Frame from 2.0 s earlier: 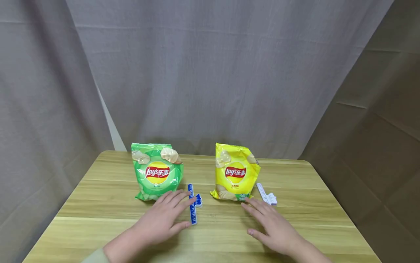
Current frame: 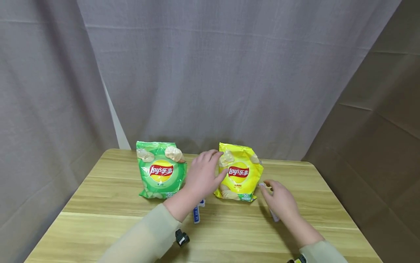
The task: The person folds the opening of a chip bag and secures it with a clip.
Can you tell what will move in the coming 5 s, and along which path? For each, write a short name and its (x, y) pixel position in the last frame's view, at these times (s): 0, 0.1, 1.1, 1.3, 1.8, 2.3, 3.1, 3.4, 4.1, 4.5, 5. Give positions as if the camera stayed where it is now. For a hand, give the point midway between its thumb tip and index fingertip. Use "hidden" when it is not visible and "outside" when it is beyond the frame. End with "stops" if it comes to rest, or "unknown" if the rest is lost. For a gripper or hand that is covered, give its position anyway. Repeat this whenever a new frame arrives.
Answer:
left hand: (232, 162) (233, 160) (250, 147) (250, 146) (248, 148) (249, 149) (249, 150) (251, 150) (253, 151) (251, 152) (247, 152)

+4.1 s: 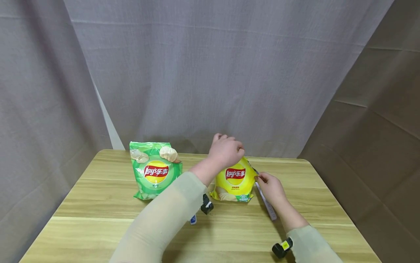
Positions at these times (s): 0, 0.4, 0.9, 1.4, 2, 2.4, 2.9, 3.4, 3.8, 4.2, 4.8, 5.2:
left hand: (250, 150) (248, 151) (243, 151) stops
right hand: (263, 176) (263, 175) (263, 175) (263, 173) (262, 174) (262, 173) (262, 173) (263, 175) (268, 179) (275, 188) (280, 195) (279, 195)

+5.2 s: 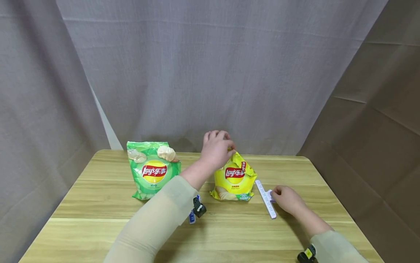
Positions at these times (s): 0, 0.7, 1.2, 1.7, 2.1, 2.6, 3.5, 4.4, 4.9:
lavender bag clip: (267, 199) (267, 197) (265, 199) (265, 197) (268, 193) (268, 189) (266, 180) (264, 177) (262, 177)
right hand: (279, 194) (278, 189) (274, 194) (274, 193) (278, 189) (277, 184) (277, 176) (275, 173) (274, 172)

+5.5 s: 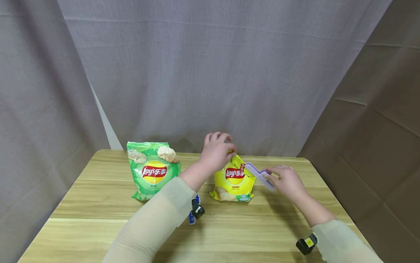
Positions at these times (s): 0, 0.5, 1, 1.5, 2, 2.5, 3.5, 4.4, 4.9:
lavender bag clip: (260, 176) (258, 175) (255, 173) (252, 171) (250, 171) stops
right hand: (271, 172) (269, 170) (265, 169) (263, 168) (261, 166) (260, 164) stops

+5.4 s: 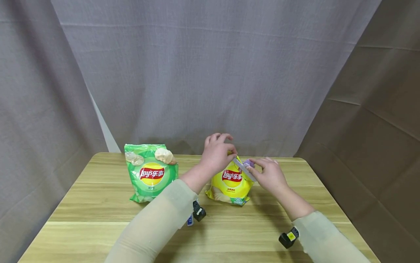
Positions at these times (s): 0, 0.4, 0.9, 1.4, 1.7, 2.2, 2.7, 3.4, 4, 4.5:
left hand: (242, 155) (242, 154) (242, 154) (241, 152) (240, 151) (239, 150) (239, 151) (232, 160) (218, 178) (205, 183)
right hand: (255, 163) (254, 162) (253, 161) (252, 160) (252, 160) (252, 159) (254, 159) (262, 167) (266, 183) (260, 188)

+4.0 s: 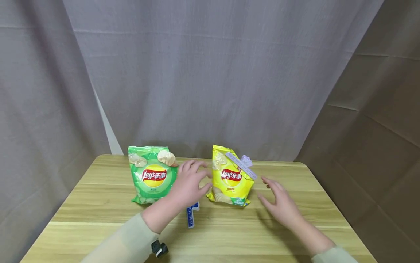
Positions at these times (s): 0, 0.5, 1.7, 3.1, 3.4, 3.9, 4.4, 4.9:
left hand: (219, 180) (206, 184) (178, 183) (166, 158) (166, 151) stops
right hand: (267, 185) (261, 191) (227, 199) (198, 184) (193, 180) (187, 176) stops

